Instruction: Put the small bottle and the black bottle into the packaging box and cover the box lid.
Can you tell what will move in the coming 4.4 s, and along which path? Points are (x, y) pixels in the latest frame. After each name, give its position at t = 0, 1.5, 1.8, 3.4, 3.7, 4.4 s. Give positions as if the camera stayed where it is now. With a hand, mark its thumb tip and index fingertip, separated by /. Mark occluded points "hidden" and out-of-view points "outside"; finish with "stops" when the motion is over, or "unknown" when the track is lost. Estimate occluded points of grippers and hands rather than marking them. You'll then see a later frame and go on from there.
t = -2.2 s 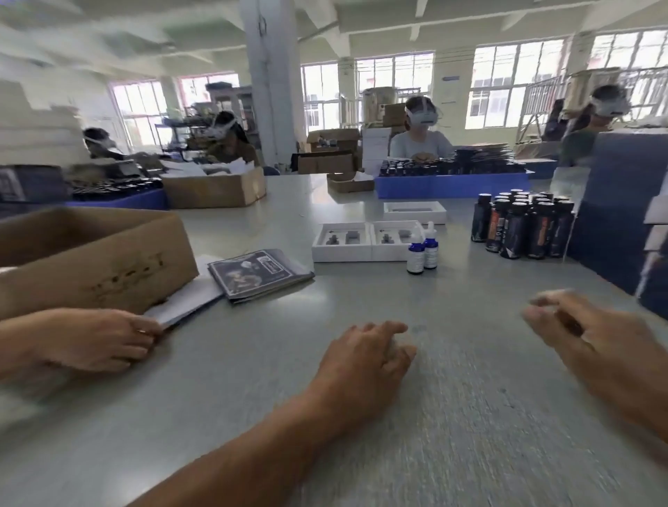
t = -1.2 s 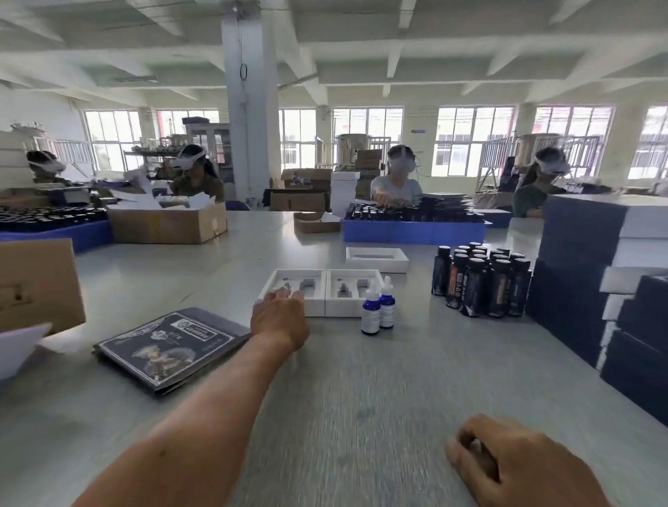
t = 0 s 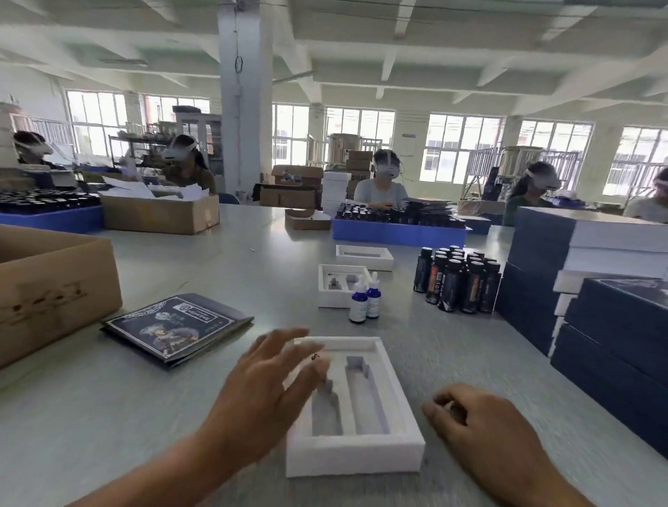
white foam tray: (350, 402) (352, 406) (337, 431) (368, 383) (369, 374) (370, 355)
small blue dropper bottle: (373, 299) (396, 306) (348, 386) (350, 417) (352, 412) (355, 400)
left hand: (320, 358)/(328, 346) (308, 365)/(322, 364) (310, 375)/(322, 364) (345, 394)/(359, 372) unknown
right hand: (416, 402)/(429, 414) (381, 317)/(391, 318) (325, 413)/(349, 352) (437, 336)/(439, 336) (440, 305)/(456, 307) (435, 305)/(447, 314)

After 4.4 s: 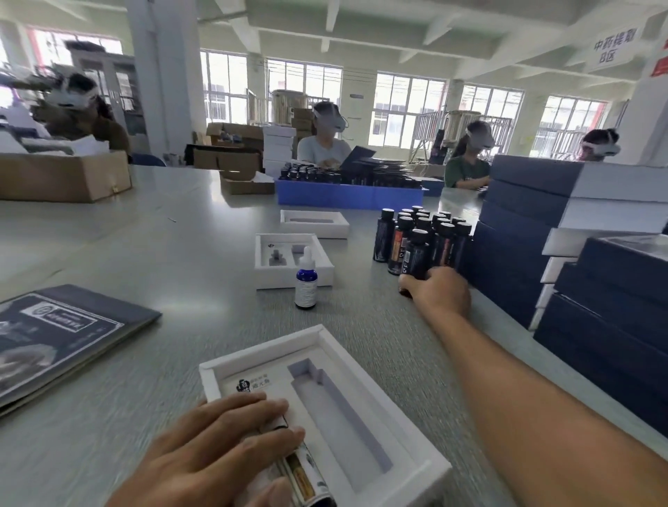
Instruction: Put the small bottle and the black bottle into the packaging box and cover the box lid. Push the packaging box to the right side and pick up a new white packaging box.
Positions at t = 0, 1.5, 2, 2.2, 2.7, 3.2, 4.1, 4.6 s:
white foam tray: (324, 418) (278, 489) (287, 486) (287, 491) outside (425, 476) (444, 467) (444, 468)
small blue dropper bottle: (303, 473) outside outside outside hidden hidden hidden hidden
tall black bottle: (414, 261) (310, 433) (316, 438) (315, 446) (392, 498) (444, 437) (449, 429) (450, 428)
navy printed box sleeve: (57, 337) (57, 337) (57, 337) (57, 337) (70, 323) (241, 369) (258, 361) (243, 341)
left hand: (307, 465)/(319, 439) (274, 500)/(307, 428) (276, 505)/(307, 428) (277, 500)/(307, 426) (103, 389)/(68, 351) (256, 503)/(277, 444) (167, 383)/(142, 343) (135, 342)/(123, 306)
right hand: (403, 277)/(417, 287) (316, 442)/(327, 410) (325, 450)/(327, 401) (338, 467)/(334, 398) (419, 483)/(405, 453) (470, 434)/(437, 410) (479, 425)/(446, 406) (481, 424)/(447, 402)

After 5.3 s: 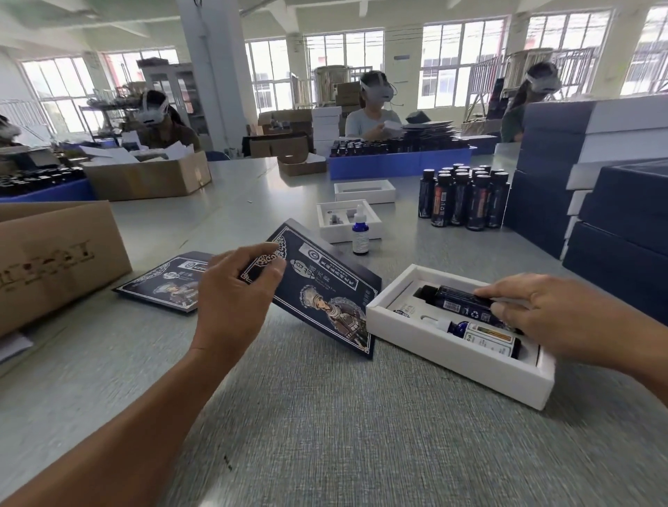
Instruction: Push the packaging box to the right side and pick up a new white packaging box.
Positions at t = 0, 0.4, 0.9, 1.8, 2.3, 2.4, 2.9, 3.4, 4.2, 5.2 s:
white foam tray: (459, 332) (460, 328) (460, 329) (452, 343) (450, 347) (454, 346) (459, 346) (442, 343) (430, 338) hidden
tall black bottle: (463, 305) (467, 300) (472, 304) (457, 325) (457, 325) (457, 325) (457, 325) (457, 325) hidden hidden
navy printed box sleeve: (315, 287) (307, 286) (311, 297) (319, 302) (357, 309) (355, 310) (359, 312) (359, 311) (362, 310) (377, 319)
left hand: (277, 255)/(275, 242) (259, 254)/(250, 245) (271, 274)/(263, 262) (283, 279)/(278, 271) (323, 289)/(312, 278) (320, 289)/(312, 278) (328, 292)/(317, 279) (328, 291)/(318, 280) (327, 292)/(317, 278) (347, 300)/(330, 282)
right hand: (487, 302)/(464, 290) (480, 315)/(472, 292) (480, 316)/(477, 301) (465, 327)/(455, 291) (471, 260)/(463, 261) (483, 262)/(488, 262) (487, 297)/(482, 311) (466, 308)/(463, 285) (450, 328)/(440, 289) (436, 306)/(444, 311)

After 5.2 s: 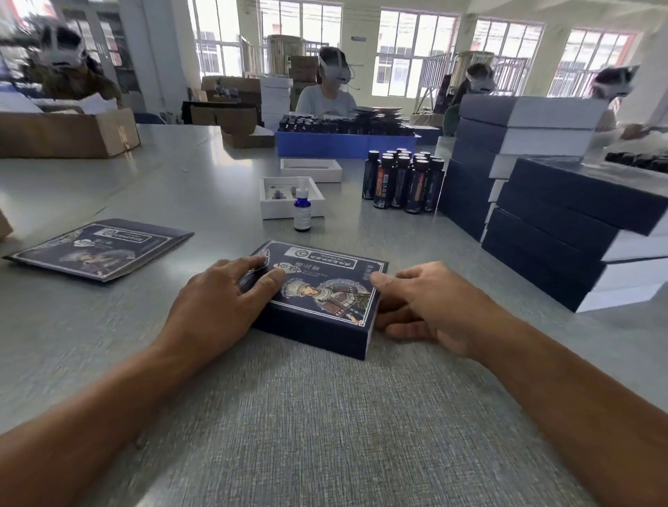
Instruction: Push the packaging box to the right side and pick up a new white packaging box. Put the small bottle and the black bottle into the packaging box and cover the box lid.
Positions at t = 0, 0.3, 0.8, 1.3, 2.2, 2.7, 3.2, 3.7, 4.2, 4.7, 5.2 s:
white foam tray: (290, 197) (290, 197) (290, 197) (290, 197) (290, 197) (290, 197) (296, 194) (338, 220) (305, 258) (328, 276) (327, 275)
small blue dropper bottle: (302, 212) (302, 212) (302, 212) (302, 212) (302, 212) (302, 212) (306, 213) (350, 246) (384, 256) (355, 255) (330, 274)
navy printed box sleeve: (316, 295) (316, 296) (456, 219) (628, 160) (584, 154) stops
left hand: (280, 270)/(266, 254) (284, 274)/(269, 253) (252, 287)/(255, 268) (258, 296)/(262, 279) (301, 292)/(303, 280) (278, 220)/(271, 191) (295, 216)/(294, 208) (337, 248)/(340, 232) (320, 303)/(333, 257) (319, 272)/(323, 252) (319, 280)/(323, 261)
right hand: (368, 278)/(377, 284) (367, 280)/(367, 287) (556, 152)/(563, 124) outside (380, 259)/(383, 232) (349, 281)/(356, 256) (351, 272)/(362, 240) (362, 264)/(386, 232) (372, 268)/(379, 248) (351, 257)/(369, 240) (332, 276)/(340, 266)

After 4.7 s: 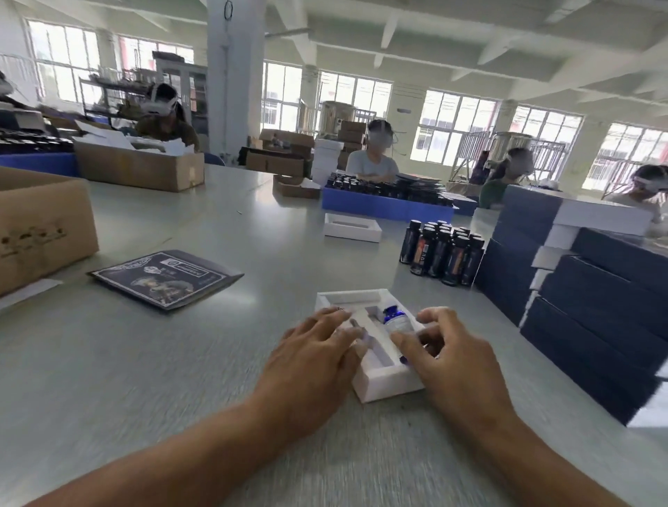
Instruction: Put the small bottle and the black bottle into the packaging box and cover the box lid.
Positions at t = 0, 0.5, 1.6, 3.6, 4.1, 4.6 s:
white foam tray: (371, 343) (368, 341) (374, 337) hidden hidden (388, 313)
small blue dropper bottle: (398, 326) (371, 342) (376, 343) hidden hidden (383, 300)
left hand: (365, 339)/(367, 318) (361, 346)/(364, 326) (376, 359)/(381, 329) unknown
right hand: (396, 329)/(412, 313) (376, 345)/(381, 334) (385, 343)/(377, 329) (437, 268)/(456, 280) (440, 269)/(456, 280) (447, 279)/(457, 289)

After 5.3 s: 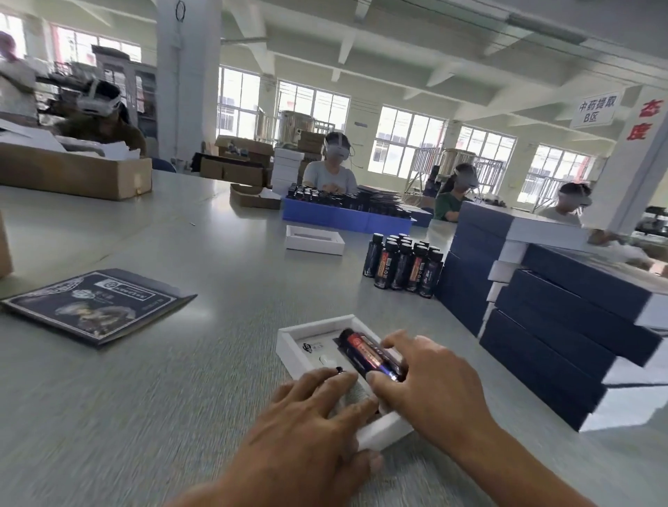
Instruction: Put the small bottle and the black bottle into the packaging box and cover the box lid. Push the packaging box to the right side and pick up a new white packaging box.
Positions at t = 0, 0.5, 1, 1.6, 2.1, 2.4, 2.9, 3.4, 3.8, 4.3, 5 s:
white foam tray: (342, 374) (343, 378) (345, 379) (351, 397) (373, 413) (378, 413) (378, 413) (378, 411) (380, 414) (381, 409) (388, 407)
small blue dropper bottle: (355, 392) (354, 393) (354, 399) (412, 426) stops
tall black bottle: (369, 358) (363, 361) (363, 364) (357, 374) (386, 382) (395, 383) (393, 383) (396, 382) (397, 383) (397, 381) (401, 379)
navy printed box sleeve: (97, 304) (97, 304) (97, 304) (122, 298) (253, 330) (258, 342) (257, 343) (264, 329) (252, 330) (258, 338) (267, 329)
left hand: (383, 485)/(371, 435) (384, 453)/(378, 382) (382, 455)/(377, 380) (171, 326)/(140, 300) (281, 363)/(298, 341) (222, 333)/(205, 305) (223, 336)/(205, 319) (228, 317)/(215, 290) (211, 300)/(195, 276) (221, 302)/(215, 278) (255, 310)/(256, 286)
right hand: (364, 368)/(376, 338) (367, 368)/(365, 340) (370, 382)/(367, 353) (377, 394)/(368, 360) (402, 396)/(390, 364) (406, 395)/(392, 366) (406, 396)/(394, 368) (408, 397)/(393, 369) (409, 400)/(395, 370) (409, 393)/(397, 369) (415, 399)/(400, 361)

